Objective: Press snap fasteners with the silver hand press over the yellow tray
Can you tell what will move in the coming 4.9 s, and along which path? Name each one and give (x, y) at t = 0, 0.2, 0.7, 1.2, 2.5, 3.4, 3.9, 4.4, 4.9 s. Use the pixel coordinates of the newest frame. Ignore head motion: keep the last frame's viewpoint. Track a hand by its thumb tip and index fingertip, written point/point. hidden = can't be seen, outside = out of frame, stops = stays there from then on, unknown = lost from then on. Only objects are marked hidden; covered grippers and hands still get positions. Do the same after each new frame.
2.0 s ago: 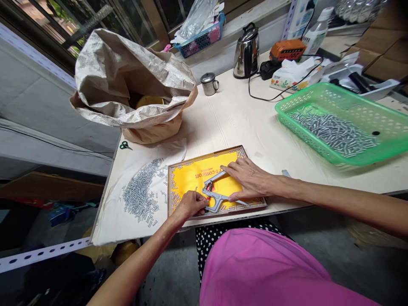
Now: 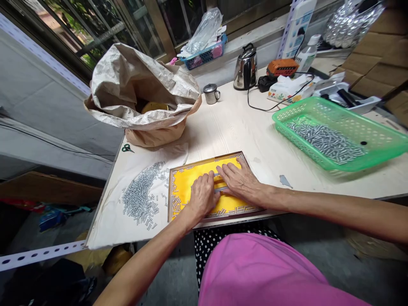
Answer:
silver hand press pliers: (219, 185) (216, 179) (214, 186) (206, 179) (215, 185) (209, 178) (216, 182) (215, 183) (214, 185)
left hand: (215, 191)/(214, 175) (212, 184)/(213, 175) (217, 170)/(217, 176) (202, 148)/(203, 157) (164, 191)/(168, 194) (206, 193)/(203, 191) (210, 189)/(206, 192) (211, 191)/(207, 196) (213, 196)/(210, 199)
right hand: (222, 185)/(216, 170) (224, 175)/(222, 177) (225, 179)/(215, 170) (221, 179)/(226, 180) (229, 188)/(235, 191) (205, 185)/(208, 188) (230, 185)/(234, 186) (234, 184)/(231, 187) (232, 185)/(231, 187)

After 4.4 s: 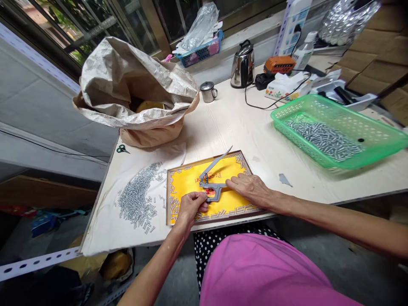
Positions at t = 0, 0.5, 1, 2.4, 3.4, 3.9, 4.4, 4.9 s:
silver hand press pliers: (214, 184) (214, 185) (215, 187) (223, 181) (207, 182) (214, 179) (217, 172) (213, 179)
left hand: (211, 192)/(206, 197) (213, 197)/(209, 200) (214, 201)/(210, 203) (219, 187)/(219, 175) (202, 166)/(206, 164) (200, 167)/(201, 163) (224, 176)/(223, 179) (201, 182)/(200, 186)
right hand: (233, 185)/(230, 187) (232, 185)/(230, 187) (225, 193)/(219, 170) (232, 187)/(227, 175) (228, 180)/(226, 182) (232, 180)/(233, 180) (227, 158)/(208, 165) (219, 180)/(217, 175)

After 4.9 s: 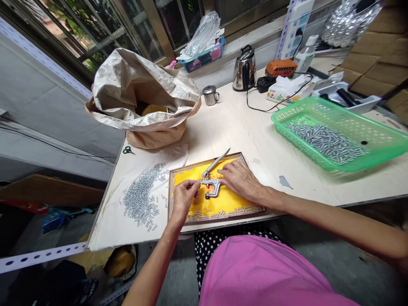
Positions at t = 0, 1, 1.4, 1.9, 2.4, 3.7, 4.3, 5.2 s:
silver hand press pliers: (213, 179) (214, 181) (213, 183) (211, 182) (212, 183) (215, 185) (216, 181) (215, 171)
left hand: (201, 182)/(200, 186) (207, 190)/(207, 194) (207, 193)/(207, 195) (208, 191)/(205, 195) (208, 193)/(207, 197) (221, 190)/(217, 173) (213, 185)/(213, 181) (193, 179)/(194, 177)
right hand: (219, 181)/(218, 176) (227, 183)/(223, 182) (227, 184)/(222, 182) (227, 184)/(221, 184) (225, 185)/(222, 185) (219, 188)/(209, 170) (223, 178)/(223, 179) (233, 175)/(237, 179)

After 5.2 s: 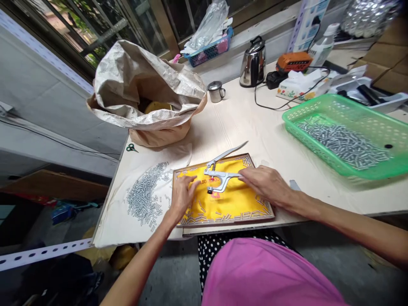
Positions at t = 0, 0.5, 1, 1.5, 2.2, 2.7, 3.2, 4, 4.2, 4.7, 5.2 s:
silver hand press pliers: (221, 174) (216, 191) (216, 192) (212, 191) (214, 190) (216, 193) (216, 191) (225, 186) (224, 184) (212, 192) (224, 175)
left hand: (198, 180)/(199, 179) (167, 180)/(170, 182) (170, 190)/(174, 191) (175, 188)/(176, 187) (211, 199)/(208, 202) (212, 203)/(209, 209) (211, 202)/(208, 208) (226, 190)/(223, 182) (225, 186)/(221, 186) (209, 174)/(211, 176) (203, 183)/(203, 185)
right hand: (241, 180)/(245, 183) (233, 192)/(237, 198) (230, 194)/(236, 197) (230, 189)/(228, 192) (230, 190)/(228, 191) (227, 195)/(225, 190) (228, 195)/(222, 174) (232, 184)/(229, 178) (232, 182)/(231, 184) (227, 190)/(227, 191) (244, 177)/(244, 179)

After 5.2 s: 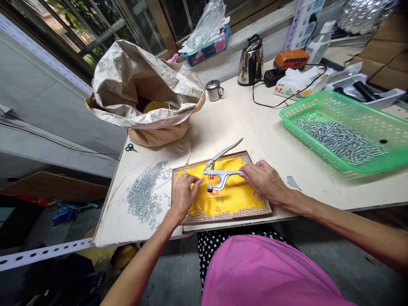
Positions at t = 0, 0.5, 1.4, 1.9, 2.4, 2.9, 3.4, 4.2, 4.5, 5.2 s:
silver hand press pliers: (221, 172) (211, 185) (212, 189) (211, 188) (209, 190) (209, 190) (209, 189) (218, 186) (216, 182) (210, 181)
left hand: (201, 181)/(200, 183) (160, 178)/(163, 178) (166, 163)/(167, 164) (188, 185)/(188, 185) (204, 198)/(202, 202) (204, 201)/(202, 206) (205, 201)/(201, 207) (218, 191)/(217, 175) (217, 185)/(213, 183) (227, 195)/(225, 194)
right hand: (240, 174)/(240, 176) (229, 184)/(230, 188) (225, 189)/(226, 190) (227, 188)/(224, 191) (227, 190)/(222, 191) (224, 192)/(221, 192) (223, 193)/(213, 170) (224, 191)/(219, 176) (221, 181)/(223, 180) (223, 164)/(227, 164)

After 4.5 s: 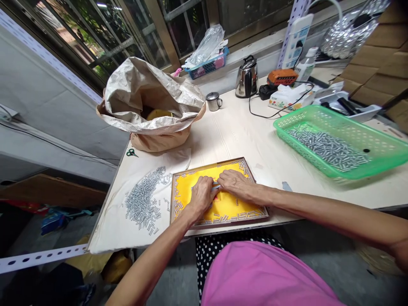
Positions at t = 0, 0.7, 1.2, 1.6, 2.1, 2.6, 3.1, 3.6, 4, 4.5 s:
silver hand press pliers: (216, 187) (210, 186) (216, 196) (214, 194) (212, 195) (212, 186) stops
left hand: (217, 189)/(213, 188) (226, 199)/(225, 199) (158, 202)/(157, 207) (157, 202)/(158, 205) (193, 198)/(193, 197) (192, 193)/(190, 194) (187, 194)/(186, 194) (203, 198)/(202, 198) (203, 199)/(203, 204) (206, 202)/(204, 206)
right hand: (221, 186)/(222, 185) (223, 169)/(226, 170) (229, 174)/(234, 177) (224, 173)/(226, 173) (224, 198)/(225, 200) (222, 190)/(226, 192) (221, 192)/(226, 193) (224, 192)/(224, 195) stops

